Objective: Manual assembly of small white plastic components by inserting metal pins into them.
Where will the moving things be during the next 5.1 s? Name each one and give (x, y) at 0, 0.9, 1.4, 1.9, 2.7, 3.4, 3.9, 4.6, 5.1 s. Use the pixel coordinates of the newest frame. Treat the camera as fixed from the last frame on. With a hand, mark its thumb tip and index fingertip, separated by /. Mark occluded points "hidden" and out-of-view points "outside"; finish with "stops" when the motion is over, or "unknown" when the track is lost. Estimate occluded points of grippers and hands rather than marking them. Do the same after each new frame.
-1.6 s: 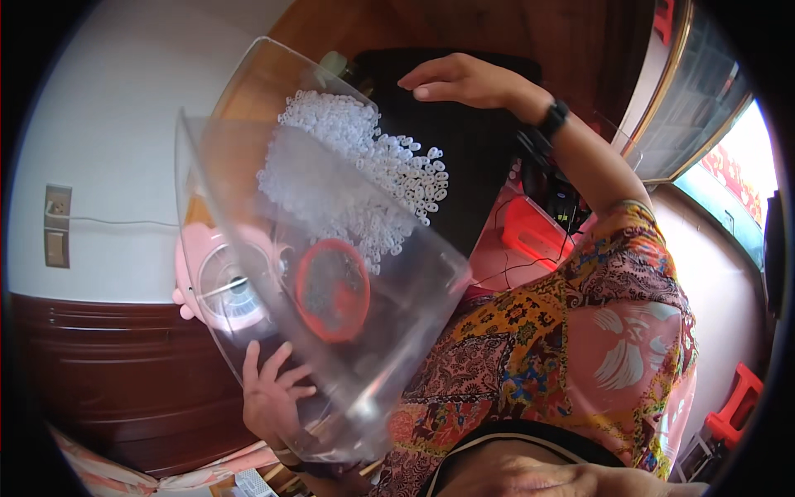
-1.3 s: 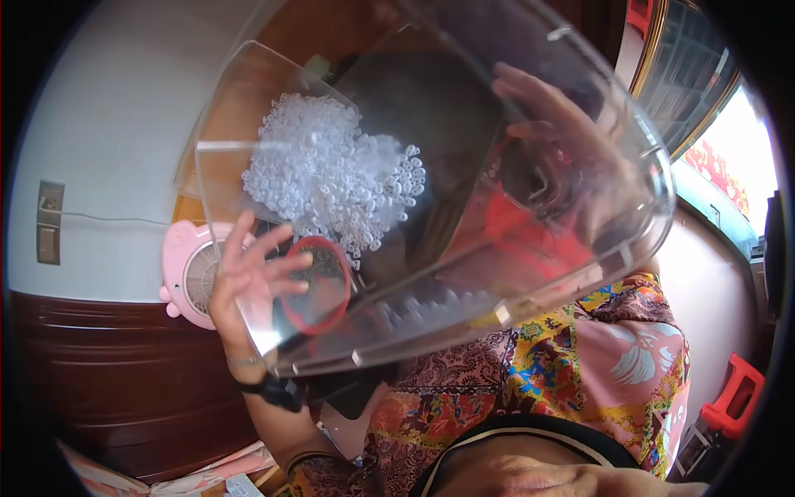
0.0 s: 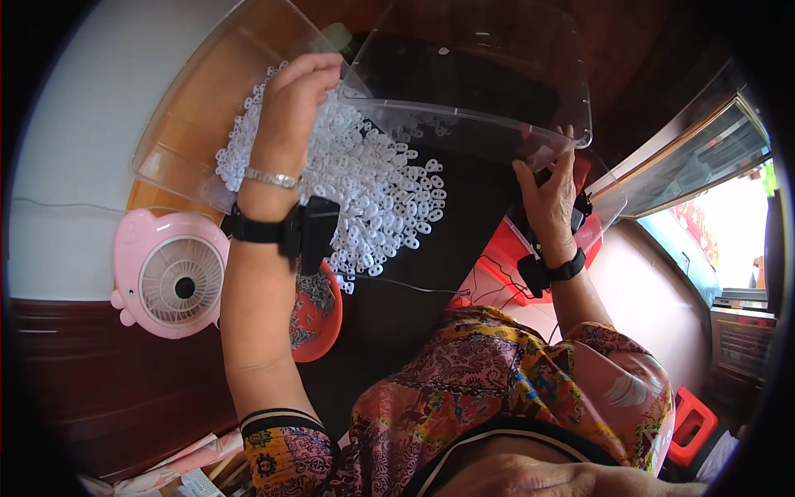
clear plastic bin: (466, 78) (465, 91) (441, 82) (433, 120) stops
small white plastic piece: hidden hidden hidden hidden (341, 240) (267, 334) (275, 335) (269, 339) (269, 340)
left hand: (333, 70)/(345, 61) (343, 82)/(350, 72) (287, 130)/(294, 107) (232, 345)/(245, 321) (255, 335)/(264, 318) (269, 337)/(279, 333) (275, 339)/(288, 337) (266, 342)/(275, 339) (269, 342)/(274, 343)
right hand: (519, 166)/(564, 130) (519, 174)/(555, 138) (500, 168)/(527, 125) (496, 170)/(496, 147) (346, 236)/(343, 230) (267, 336)/(259, 334) (281, 335)/(278, 333) (286, 333)/(276, 333) (312, 318)/(309, 312)

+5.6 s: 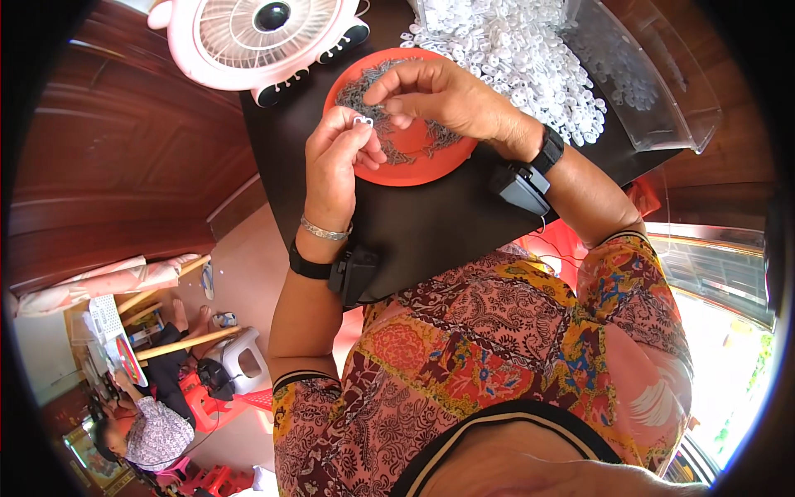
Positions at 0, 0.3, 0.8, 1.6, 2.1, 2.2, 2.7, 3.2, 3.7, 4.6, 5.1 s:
small white plastic piece: (363, 122) (368, 121) (371, 123) (383, 130) (374, 125) (375, 126) (373, 125) (376, 125) (376, 124) (379, 130) (374, 122)
left hand: (361, 124)/(368, 132) (368, 125)/(376, 134) (364, 124)/(374, 135) (377, 134)/(390, 139) (370, 129)/(380, 137) (376, 129)/(383, 134) (367, 128)/(380, 134) (376, 128)/(380, 136) (379, 129)/(380, 137) (382, 131)/(385, 144) (376, 123)/(376, 136)
right hand: (390, 111)/(376, 107) (380, 123)/(374, 121) (382, 104)/(399, 116) (381, 121)/(397, 132) (391, 104)/(394, 107) (390, 105)/(395, 110) (386, 126)/(392, 128) (391, 107)/(394, 111) (388, 114)/(390, 115) (388, 127)/(393, 129) (478, 58)/(475, 55)

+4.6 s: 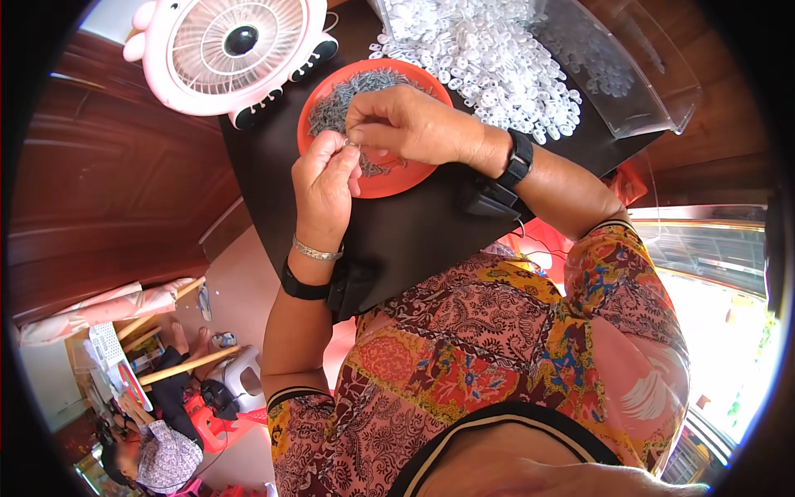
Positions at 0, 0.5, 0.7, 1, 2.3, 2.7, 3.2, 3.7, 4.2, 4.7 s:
small white plastic piece: (349, 144) (344, 137) (348, 135) (353, 137) (352, 148) (361, 148) (361, 148) (362, 151) (368, 155) (370, 151)
small white plastic piece: hidden hidden (441, 66) (432, 56) (365, 133) (367, 128) (364, 132) (363, 140) (368, 145) (371, 148)
left hand: (353, 145)/(356, 157) (345, 138)/(347, 151) (349, 137)/(351, 151) (353, 141)/(355, 154) (344, 149)/(362, 153) (358, 151)/(364, 162) (362, 151)/(364, 162) (356, 144)/(367, 157) (355, 141)/(373, 156) (355, 144)/(376, 159)
right hand: (358, 141)/(363, 142) (444, 62)/(441, 60) (443, 67)/(444, 64) (437, 63)/(431, 56) (376, 129)/(372, 127) (377, 128)/(367, 125) (376, 137)/(368, 130) (376, 160)/(367, 143) (372, 167)/(360, 138) (374, 162)/(375, 151)

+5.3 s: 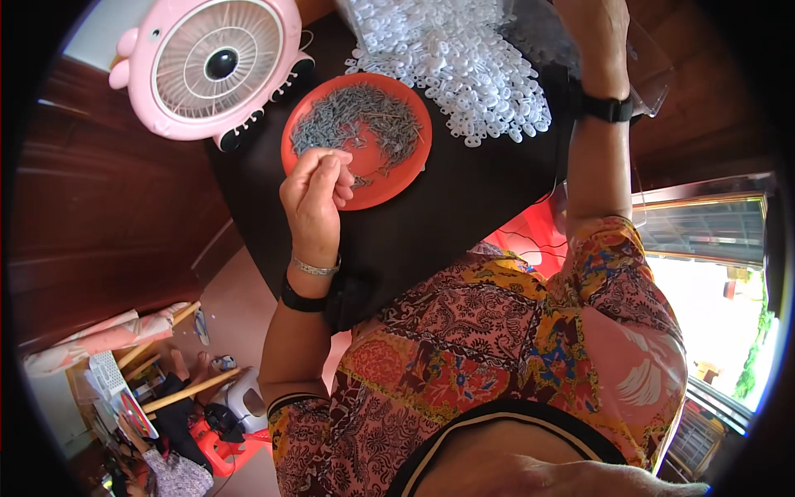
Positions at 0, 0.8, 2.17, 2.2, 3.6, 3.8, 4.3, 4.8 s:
small white plastic piece: hidden hidden (370, 154) (359, 152) (310, 147) (307, 148) (311, 151) (317, 154)
left hand: (327, 155)/(347, 159) (314, 151)/(331, 155) (339, 152)/(350, 154) (343, 152)/(354, 153) (310, 150)/(316, 155) (306, 150)/(315, 157) (307, 153)/(322, 155) (309, 157)/(325, 156)
right hand: outside (366, 140)/(364, 130) (382, 153)/(385, 147) (367, 148)/(371, 142) (356, 155)/(350, 146) (349, 152)/(347, 142) (336, 159)/(335, 148) (332, 150)/(334, 146)

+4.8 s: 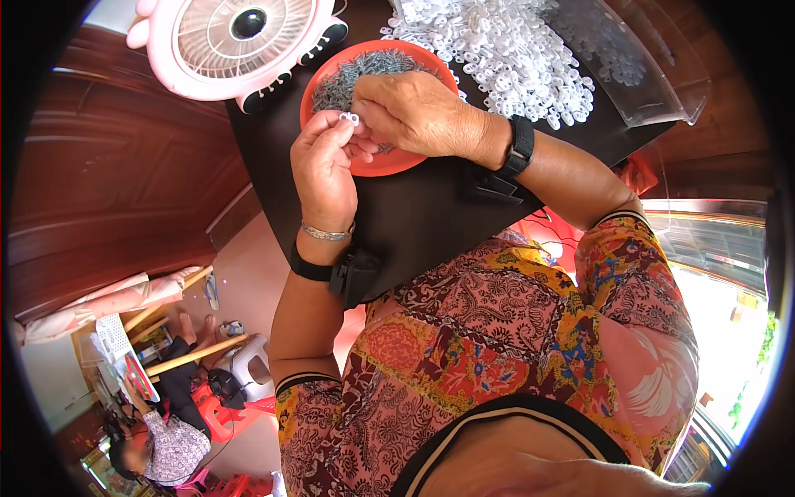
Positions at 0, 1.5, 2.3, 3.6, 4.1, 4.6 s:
left hand: (340, 120)/(357, 121) (356, 121)/(365, 133) (360, 124)/(366, 139) (348, 117)/(360, 131) (338, 114)/(358, 123) (350, 120)/(355, 137)
right hand: (365, 116)/(368, 112) (364, 108)/(365, 107) (369, 118)/(375, 114) (426, 44)/(426, 38) (366, 103)/(359, 97) (365, 94)/(355, 89)

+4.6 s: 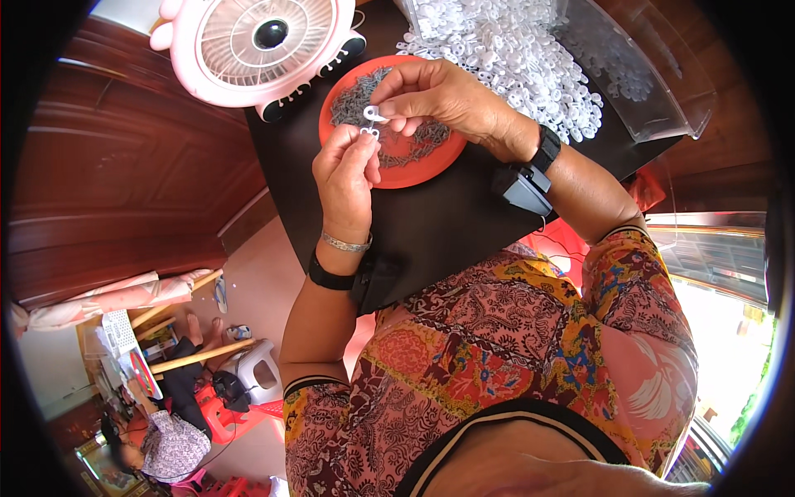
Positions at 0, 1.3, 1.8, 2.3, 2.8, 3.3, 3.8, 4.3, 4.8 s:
small white plastic piece: (369, 133) (378, 144) (382, 140) (463, 55) hidden hidden hidden hidden hidden
small white plastic piece: (375, 114) (373, 132) (383, 135) (468, 48) hidden hidden hidden hidden hidden
left hand: (368, 133)/(373, 150) (365, 129)/(384, 140) (363, 134)/(383, 148) (356, 136)/(381, 142) (369, 135)/(390, 141) (378, 135)/(397, 142) (375, 133)/(396, 141) (377, 134)/(397, 141) (395, 133)/(409, 136)
right hand: (383, 109)/(373, 103) (379, 159)/(368, 134) (383, 154)/(378, 137) (419, 52)/(423, 29) (513, 43)/(509, 34) (485, 74)/(487, 70) (489, 87)/(494, 83) (490, 93)/(492, 87) (408, 115)/(412, 113)

